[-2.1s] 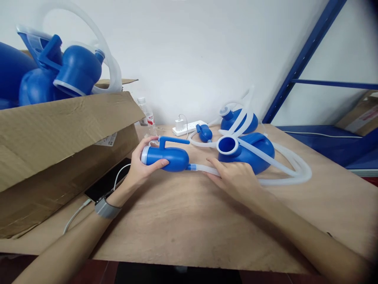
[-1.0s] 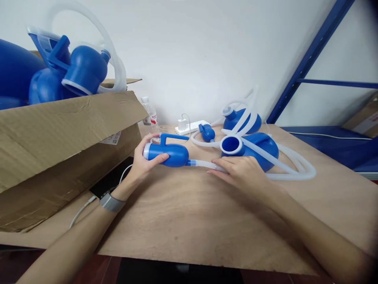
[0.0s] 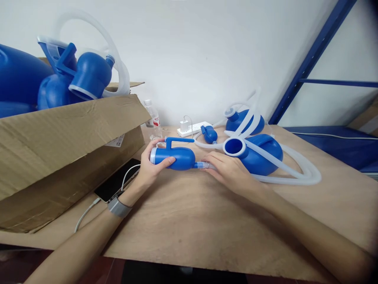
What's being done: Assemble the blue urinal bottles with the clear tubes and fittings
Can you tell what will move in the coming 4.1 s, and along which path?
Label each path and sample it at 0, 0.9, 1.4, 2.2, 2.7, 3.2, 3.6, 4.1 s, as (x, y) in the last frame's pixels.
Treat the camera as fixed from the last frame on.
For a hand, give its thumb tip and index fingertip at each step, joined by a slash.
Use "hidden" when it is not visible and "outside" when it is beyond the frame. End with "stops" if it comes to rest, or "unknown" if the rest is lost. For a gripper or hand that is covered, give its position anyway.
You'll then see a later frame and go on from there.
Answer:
small blue handled urinal cup: (175, 157) (174, 157) (171, 153) (173, 156) (175, 158) (177, 162) (181, 162) (183, 159)
clear corrugated tube with cap: (301, 181) (302, 178) (299, 170) (300, 174) (300, 177) (299, 182) (301, 186) (308, 175)
left hand: (173, 158)/(165, 141) (176, 158)/(166, 142) (170, 152)/(162, 140) (174, 155)/(165, 141) (178, 160)/(165, 143) (183, 167)/(166, 148) (187, 173)/(169, 151) (185, 162)/(171, 149)
right hand: (204, 166)/(202, 164) (203, 170)/(200, 166) (204, 166)/(196, 162) (205, 163)/(200, 173) (203, 164)/(200, 174) (201, 165)/(202, 176) (203, 163)/(202, 176) (205, 162)/(202, 172)

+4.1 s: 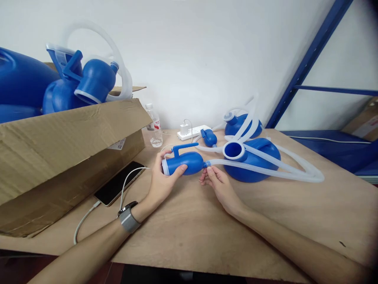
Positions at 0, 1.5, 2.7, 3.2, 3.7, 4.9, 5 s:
small blue handled urinal cup: (185, 163) (182, 169) (195, 183) (196, 168) stops
clear corrugated tube with cap: (305, 178) (286, 187) hidden hidden (286, 25) (267, 130) (268, 130)
large blue urinal bottle: (254, 159) (254, 159) (254, 159) (254, 159) (254, 159) (253, 167) (253, 167)
left hand: (186, 165)/(172, 152) (178, 157)/(176, 157) (197, 198)/(198, 171) (239, 175)/(241, 139) (258, 165)/(256, 159) (219, 122)/(211, 131) (215, 122)/(208, 132)
right hand: (206, 165)/(203, 175) (260, 167)/(259, 154) unknown

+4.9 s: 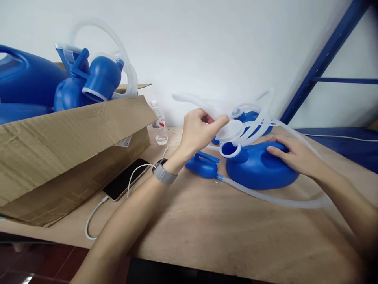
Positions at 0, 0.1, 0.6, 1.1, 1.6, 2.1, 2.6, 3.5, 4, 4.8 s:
large blue urinal bottle: (265, 166) (265, 167) (264, 167) (264, 166) (264, 166) (263, 167) (267, 169) (266, 168) (271, 182) (277, 185)
left hand: (227, 118)/(219, 128) (223, 118)/(215, 129) (233, 132)/(230, 126) (236, 158)/(236, 139) (236, 150)/(226, 146) (235, 147)/(229, 142) (223, 136)/(221, 130) (210, 135)/(212, 127) (224, 153)/(225, 147) (225, 153)/(229, 150)

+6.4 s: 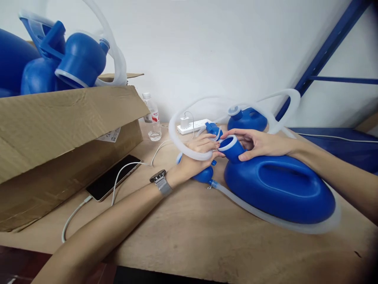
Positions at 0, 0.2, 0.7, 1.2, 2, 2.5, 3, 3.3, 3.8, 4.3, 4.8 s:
clear corrugated tube with cap: (285, 130) (285, 132) (304, 123) (300, 127) (295, 132) (303, 131) (296, 132) (293, 132) (292, 131) (297, 128) (296, 125)
large blue urinal bottle: (278, 187) (279, 187) (276, 186) (268, 186) (267, 187) (264, 185) stops
left hand: (223, 151)/(223, 151) (224, 153)/(223, 151) (201, 101)/(206, 118) (226, 137)/(228, 135) (214, 145)/(216, 143) (235, 139)/(236, 142) (228, 142)/(226, 145) (227, 142)/(225, 143) (232, 145)/(224, 149) (229, 146)/(225, 150) (229, 146)/(225, 151)
right hand: (237, 159)/(216, 135) (238, 159)/(216, 135) (234, 162)/(215, 149) (228, 163)/(214, 152) (228, 161)/(212, 149) (232, 142)/(217, 146) (229, 154)/(213, 148) (230, 157)/(214, 148) (227, 150)/(217, 149) (230, 157)/(216, 150) (231, 157)/(218, 153)

